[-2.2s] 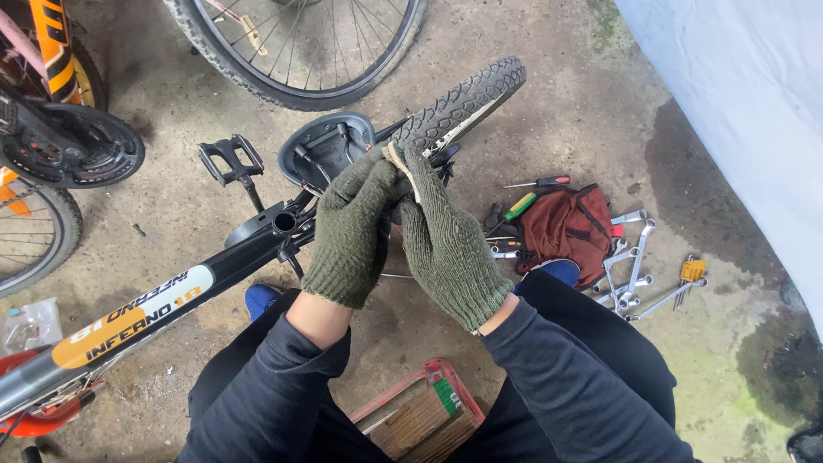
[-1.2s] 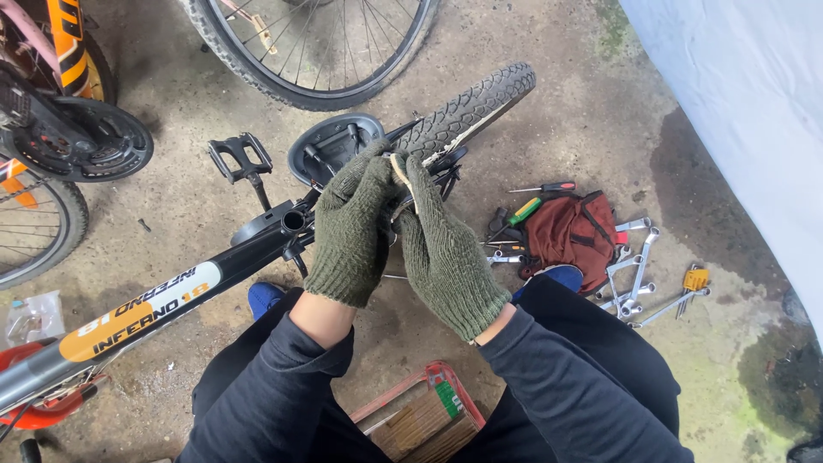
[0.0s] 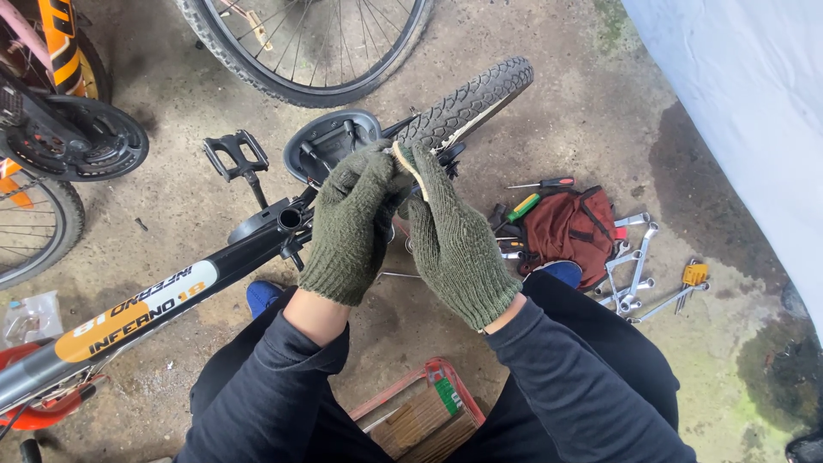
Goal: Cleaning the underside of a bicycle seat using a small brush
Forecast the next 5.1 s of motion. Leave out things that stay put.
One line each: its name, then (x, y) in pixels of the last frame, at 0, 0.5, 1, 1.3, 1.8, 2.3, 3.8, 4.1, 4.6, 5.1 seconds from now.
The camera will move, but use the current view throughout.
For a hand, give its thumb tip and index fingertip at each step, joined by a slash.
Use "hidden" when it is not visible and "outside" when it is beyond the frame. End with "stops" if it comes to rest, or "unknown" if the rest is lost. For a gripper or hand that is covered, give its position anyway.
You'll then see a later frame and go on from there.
small white and green toothbrush: (410, 167) (418, 166) (419, 165) (405, 176) (402, 177) (449, 136) (370, 165) stops
small metal nut: (388, 150) (395, 157) (387, 154) (383, 153) (370, 144) hidden hidden hidden hidden hidden
left hand: (393, 167)/(392, 149) (398, 168)/(397, 158) (407, 172)/(405, 151) (389, 164)/(391, 148) (367, 152)/(369, 136) (319, 133)/(316, 113) (339, 195)/(338, 189) (336, 199)/(337, 177) (336, 200)/(336, 176) (336, 203)/(327, 188)
right hand: (415, 218)/(415, 152) (421, 215)/(422, 153) (400, 194)/(411, 158) (407, 223)/(413, 163) (406, 220)/(406, 165) (431, 171)/(445, 148) (369, 195)/(377, 160) (364, 193)/(373, 160) (356, 191)/(370, 159) (353, 191)/(378, 159)

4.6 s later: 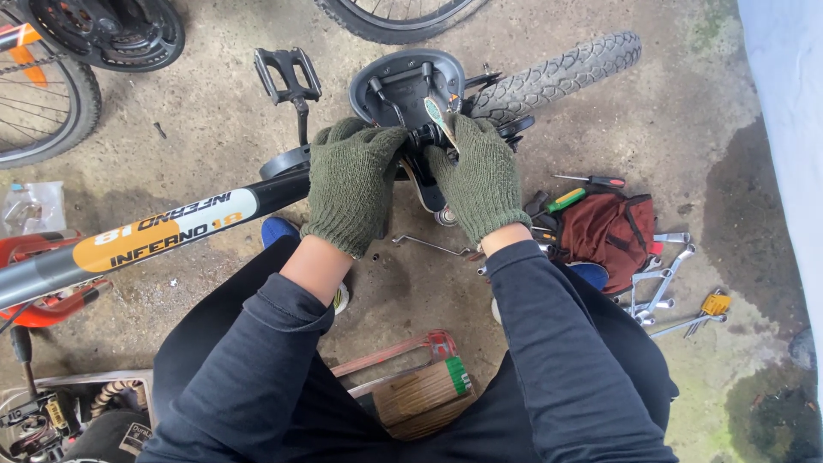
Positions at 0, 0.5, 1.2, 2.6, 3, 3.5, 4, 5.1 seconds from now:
left hand: (400, 154)/(404, 127) (398, 157)/(393, 139) (400, 154)/(393, 138) (398, 153)/(395, 140) (392, 156)/(387, 139) (392, 154)/(387, 138) stops
right hand: (422, 149)/(443, 117) (418, 148)/(452, 118) (419, 154)/(446, 124) (414, 148)/(451, 124) (416, 147)/(449, 124) (415, 149)/(449, 121) (415, 147)/(454, 119) (439, 152)/(441, 124)

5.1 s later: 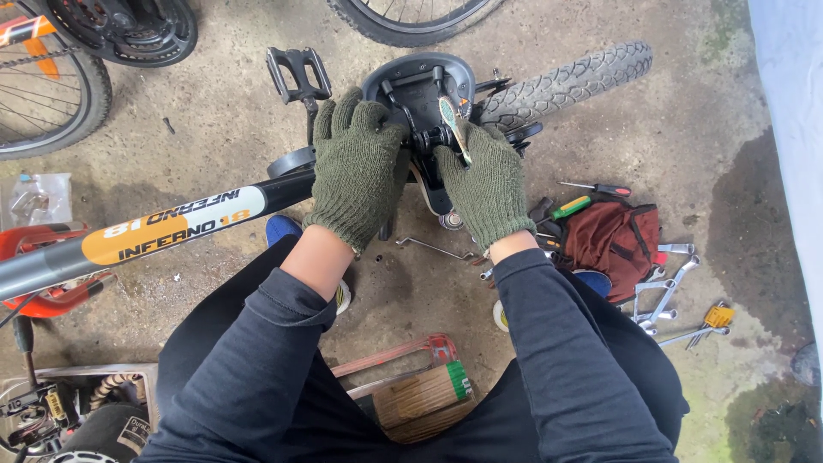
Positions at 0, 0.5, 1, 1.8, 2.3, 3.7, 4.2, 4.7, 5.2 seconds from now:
right hand: (447, 156)/(450, 127) (422, 155)/(459, 125) (449, 157)/(449, 129) (422, 151)/(458, 128) (421, 147)/(459, 125) (424, 148)/(463, 124) (423, 146)/(453, 128) (422, 149)/(454, 131) (429, 142)/(468, 129)

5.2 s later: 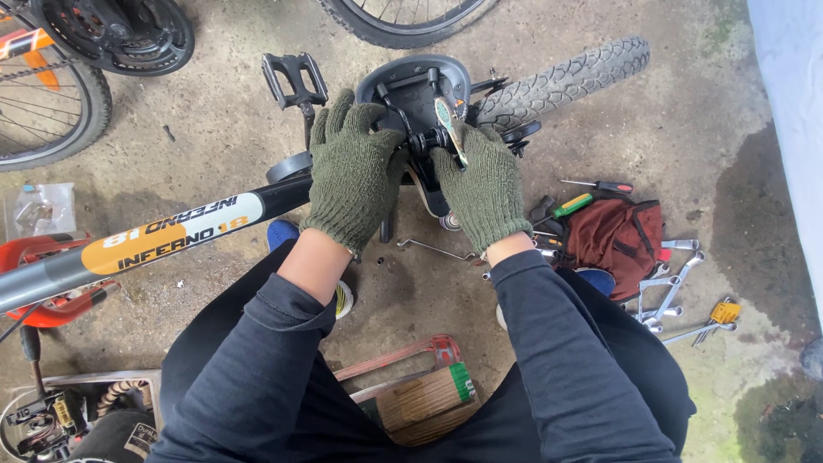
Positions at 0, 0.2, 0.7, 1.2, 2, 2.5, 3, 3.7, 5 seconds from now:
right hand: (424, 142)/(463, 128) (417, 159)/(448, 126) (442, 157)/(445, 127) (441, 157)/(443, 126) (442, 159)/(445, 132) (444, 157)/(447, 131) (441, 156)/(442, 125) (417, 161)/(448, 129) (437, 146)/(461, 116)

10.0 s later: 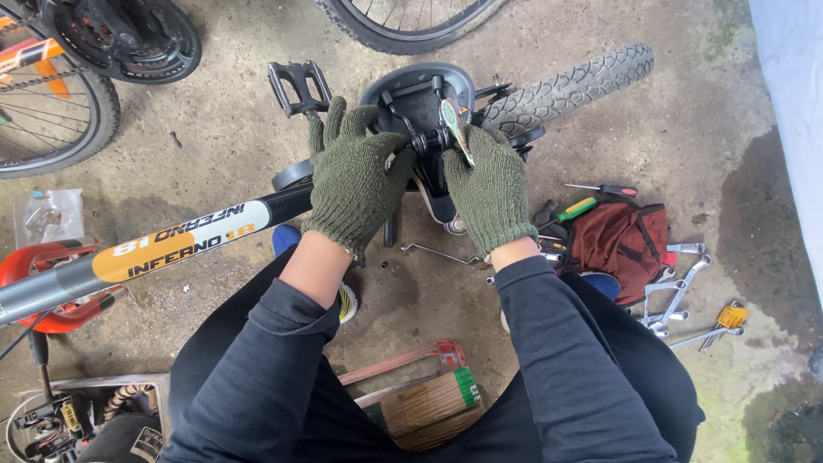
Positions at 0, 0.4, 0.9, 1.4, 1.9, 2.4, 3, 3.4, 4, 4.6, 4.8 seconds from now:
small white and green toothbrush: (455, 129) (456, 129) (475, 122) (467, 126) (458, 130) (455, 132) (458, 130) (451, 129) (440, 134) stops
left hand: (410, 157)/(403, 143) (411, 159)/(403, 144) (400, 131)/(400, 129) (411, 152)/(406, 139) (410, 157)/(404, 144) (409, 147)/(406, 132) (417, 161)/(404, 147) (414, 162)/(404, 147) (409, 167)/(397, 148) (408, 160)/(397, 138) (410, 160)/(400, 147)
right hand: (429, 150)/(461, 125) (454, 160)/(454, 133) (449, 147)/(462, 132) (453, 140)/(472, 134) (433, 158)/(455, 130) (429, 156)/(457, 130) (437, 159)/(459, 115) (433, 158)/(458, 114) (436, 158)/(449, 126) (443, 159)/(444, 131) (443, 160)/(445, 128)

